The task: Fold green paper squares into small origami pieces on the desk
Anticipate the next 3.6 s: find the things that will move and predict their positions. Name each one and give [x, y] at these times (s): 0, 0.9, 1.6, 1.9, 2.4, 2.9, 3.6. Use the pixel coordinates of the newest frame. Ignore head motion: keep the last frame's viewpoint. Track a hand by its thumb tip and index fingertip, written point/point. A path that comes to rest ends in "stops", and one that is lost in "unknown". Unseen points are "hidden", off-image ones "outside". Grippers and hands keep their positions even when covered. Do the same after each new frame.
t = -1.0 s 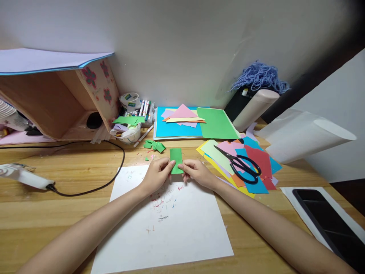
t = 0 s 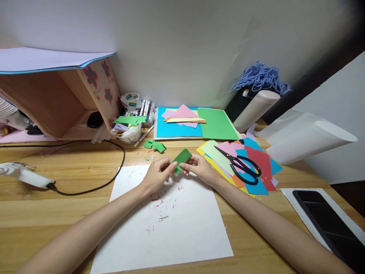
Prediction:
small green paper square: [181, 161] [177, 165] [174, 160] [171, 160] [175, 163] [178, 159] [178, 160]
left hand: [177, 164]/[174, 174] [179, 170]/[177, 178] [177, 165]/[172, 177] [174, 164]/[165, 174] [178, 168]/[177, 175] [170, 167]/[166, 172] [177, 164]/[173, 172]
right hand: [180, 166]/[180, 164] [180, 169]/[180, 170] [182, 160]/[187, 165] [185, 157]/[187, 161] [180, 167]/[180, 170] [181, 164]/[184, 168] [181, 165]/[182, 166]

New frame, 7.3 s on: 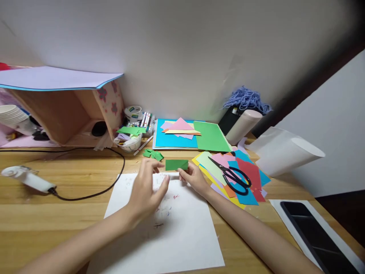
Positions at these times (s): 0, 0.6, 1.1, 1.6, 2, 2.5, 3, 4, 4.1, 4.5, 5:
small green paper square: [177, 165] [174, 168] [172, 168] [171, 164] [169, 167] [169, 167] [172, 166] [171, 172] [172, 172] [172, 169] [174, 169]
left hand: [166, 169]/[162, 163] [173, 172]/[174, 173] [171, 171]/[169, 176] [166, 164]/[166, 166] [167, 164]/[169, 160] [167, 170]/[170, 161] [171, 171]/[172, 168] [173, 170]/[175, 169] [173, 170]/[175, 170] [174, 169]/[176, 172] [171, 165]/[175, 170]
right hand: [178, 169]/[182, 173] [175, 173]/[178, 174] [182, 163]/[183, 167] [178, 169]/[182, 171] [177, 173]/[181, 176] [176, 174]/[178, 177] [182, 169]/[182, 158] [179, 176]/[175, 174] [178, 177]/[173, 175] [176, 175]/[175, 175] [177, 170]/[180, 174]

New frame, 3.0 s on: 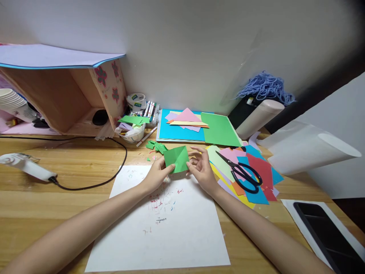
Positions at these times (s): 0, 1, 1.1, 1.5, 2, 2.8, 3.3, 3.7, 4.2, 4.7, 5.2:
small green paper square: [177, 159] [176, 166] [176, 166] [177, 163] [180, 163] [178, 166] [179, 166] [179, 166] [179, 167] [179, 170] [179, 170]
left hand: [176, 164]/[177, 161] [178, 163]/[180, 163] [179, 164]/[180, 164] [180, 163]/[181, 166] [177, 158]/[180, 163] [179, 165]/[178, 167] [180, 165]/[178, 167] [179, 164]/[179, 168] [178, 164]/[179, 168] [178, 166]/[179, 169] [178, 167]/[179, 171]
right hand: [188, 163]/[188, 151] [184, 170]/[180, 168] [183, 172]/[178, 169] [182, 169]/[180, 169] [183, 164]/[185, 168] [184, 162]/[188, 161] [184, 162]/[185, 155] [183, 162]/[185, 160] [184, 162]/[185, 162] [182, 164]/[184, 165] [182, 165]/[184, 165]

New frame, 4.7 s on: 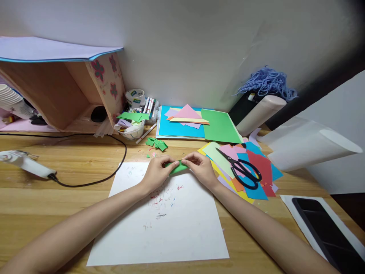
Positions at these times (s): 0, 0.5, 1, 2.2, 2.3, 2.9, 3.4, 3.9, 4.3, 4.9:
left hand: [178, 163]/[179, 166] [178, 163]/[179, 167] [177, 159]/[179, 164] [177, 160]/[175, 168] [178, 160]/[175, 169] [178, 161]/[172, 169] [178, 162]/[176, 166] [180, 165]/[178, 169] [177, 165]/[176, 168] [175, 163]/[172, 167]
right hand: [182, 161]/[184, 162] [182, 162]/[184, 162] [179, 167]/[177, 166] [180, 164]/[183, 173] [180, 163]/[184, 173] [182, 161]/[186, 171] [179, 167]/[183, 174] [183, 165]/[183, 168] [184, 164]/[185, 167] [188, 155]/[189, 158]

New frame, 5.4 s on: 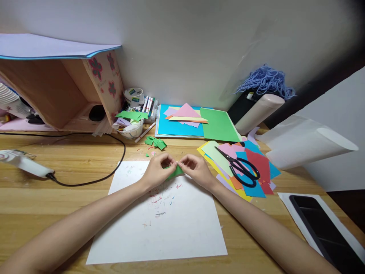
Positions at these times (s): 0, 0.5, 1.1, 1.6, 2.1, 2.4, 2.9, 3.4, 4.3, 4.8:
small green paper square: [177, 170] [179, 168] [183, 162] [181, 161] [181, 160] [178, 157] [174, 159] stops
left hand: [175, 164]/[175, 167] [173, 165]/[174, 167] [170, 162]/[169, 162] [180, 171]/[179, 158] [177, 162]/[178, 160] [170, 156]/[168, 162] [167, 155]/[167, 147] [176, 169]/[174, 165] [173, 166]/[167, 170] [172, 167]/[167, 171]
right hand: [180, 165]/[180, 167] [183, 160]/[185, 163] [190, 152]/[192, 155] [188, 152]/[190, 154] [187, 152]/[188, 151] [188, 152]/[187, 152] [179, 166]/[179, 164] [180, 169]/[178, 172] [180, 164]/[184, 165] [180, 164]/[184, 165]

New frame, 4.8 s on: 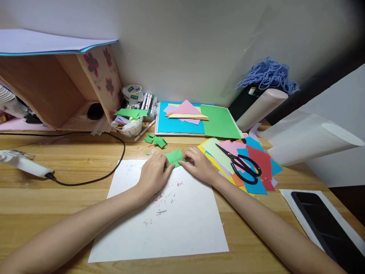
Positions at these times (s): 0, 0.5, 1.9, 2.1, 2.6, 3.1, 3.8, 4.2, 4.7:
right hand: [180, 162]/[185, 163] [180, 160]/[185, 163] [184, 160]/[183, 162] [182, 163]/[179, 166] [181, 165]/[182, 171] [189, 159]/[184, 161] [184, 160]/[182, 162] stops

